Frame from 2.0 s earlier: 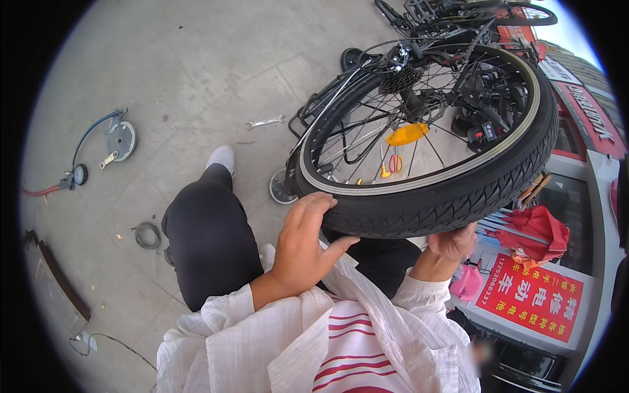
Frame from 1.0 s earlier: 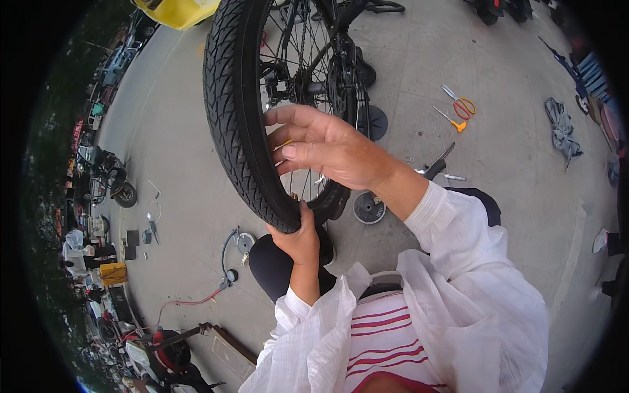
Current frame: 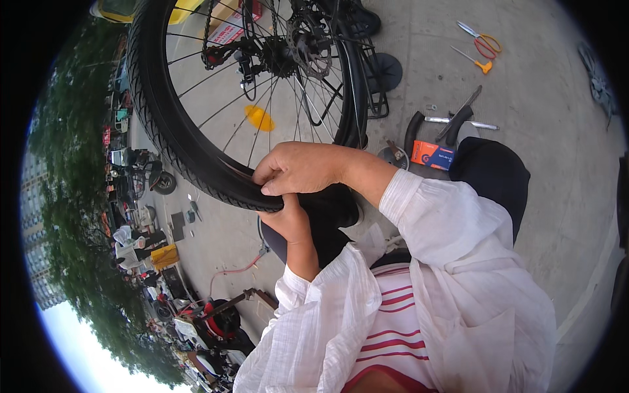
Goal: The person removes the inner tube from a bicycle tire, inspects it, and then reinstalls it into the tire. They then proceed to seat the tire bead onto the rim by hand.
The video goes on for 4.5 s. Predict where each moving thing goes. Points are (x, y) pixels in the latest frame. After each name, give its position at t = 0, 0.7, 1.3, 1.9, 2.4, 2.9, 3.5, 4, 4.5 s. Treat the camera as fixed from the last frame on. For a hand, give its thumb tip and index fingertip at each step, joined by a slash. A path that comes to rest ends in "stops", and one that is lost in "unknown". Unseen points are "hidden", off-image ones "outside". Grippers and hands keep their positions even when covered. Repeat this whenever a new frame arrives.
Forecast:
bicycle rear wheel with black tire: (251, 84) (246, 85) (243, 85) (250, 65) (251, 59) (244, 88) stops
left hand: (285, 180)/(268, 174) (279, 181)/(268, 175) (280, 182)/(273, 176) (282, 185)/(270, 179) (284, 185)/(271, 178) (269, 179)/(260, 174) (247, 181)/(233, 171) (253, 181)/(227, 170) (248, 184)/(227, 174)
right hand: (268, 194)/(259, 192) (208, 163)/(204, 161) (163, 125)/(168, 134) (161, 95)/(155, 105) (160, 64)/(147, 79) (283, 144)/(284, 154) (258, 177)/(251, 175) (246, 188)/(243, 182) (207, 165)/(215, 168)

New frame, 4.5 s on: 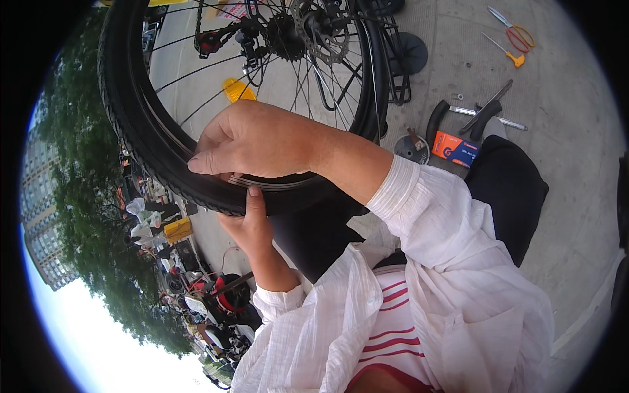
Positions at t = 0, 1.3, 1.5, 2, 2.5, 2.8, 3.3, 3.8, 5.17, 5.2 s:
bicycle rear wheel with black tire: (244, 77) (244, 78) (244, 76) (241, 80) (243, 75) (242, 79) (247, 73) (247, 62) (250, 83) (248, 84)
left hand: (251, 185)/(230, 172) (247, 188)/(230, 163) (248, 184)/(232, 159) (240, 187)/(234, 164) (231, 159)/(227, 157) (197, 138)/(193, 132) (193, 143)/(191, 136) (193, 142)/(190, 138) (154, 91)/(161, 88) (155, 92)/(160, 89)
right hand: (199, 178)/(211, 176) (309, 184)/(301, 166) (304, 199)/(300, 178) (296, 200)/(301, 176) (334, 164)/(334, 153) (311, 180)/(310, 162) (301, 194)/(303, 174) (304, 194)/(305, 172) (322, 180)/(325, 158) (322, 180)/(325, 156)

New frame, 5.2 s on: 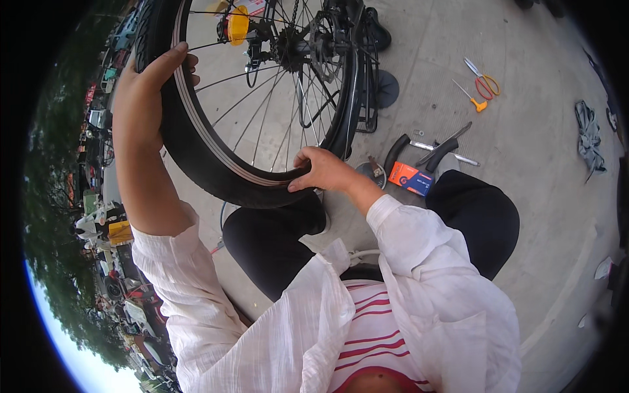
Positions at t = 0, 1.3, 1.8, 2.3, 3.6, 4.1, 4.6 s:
bicycle rear wheel with black tire: (255, 77) (274, 54) (279, 52) (280, 53) (252, 45) (244, 52) (253, 51)
left hand: (185, 47)/(183, 50) outside/(158, 3) outside/(148, 1) outside (273, 169)/(256, 165) (286, 176)/(268, 170) (287, 177)/(269, 170)
right hand: (291, 186)/(296, 165) (254, 193)/(261, 185) (239, 191)/(252, 192) (234, 193)/(237, 183) (193, 74)/(195, 53) (193, 5)/(192, 16) outside

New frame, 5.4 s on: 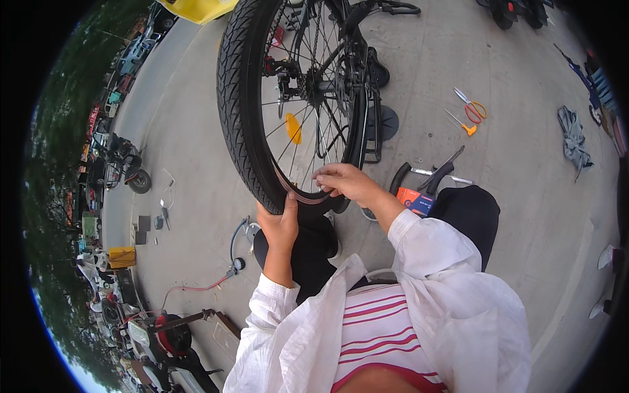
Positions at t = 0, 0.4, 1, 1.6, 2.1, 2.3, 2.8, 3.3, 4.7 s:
bicycle rear wheel with black tire: (291, 98) (287, 102) (283, 102) (279, 104) (278, 113) (282, 113) (271, 118) (280, 121) (282, 130)
left hand: (291, 190)/(282, 184) (302, 202)/(290, 196) (305, 209)/(279, 200) (293, 196)/(260, 192) (294, 209)/(253, 197) (295, 210)/(254, 200) (296, 213)/(259, 204) (303, 214)/(261, 212) (292, 204)/(226, 187)
right hand: (318, 175)/(315, 178) (323, 191)/(318, 188) (322, 187)/(317, 186) (312, 190)/(313, 191) (315, 179)/(317, 182) (326, 179)/(324, 182) (340, 201)/(324, 205) (322, 198)/(308, 200) (292, 203)/(293, 195)

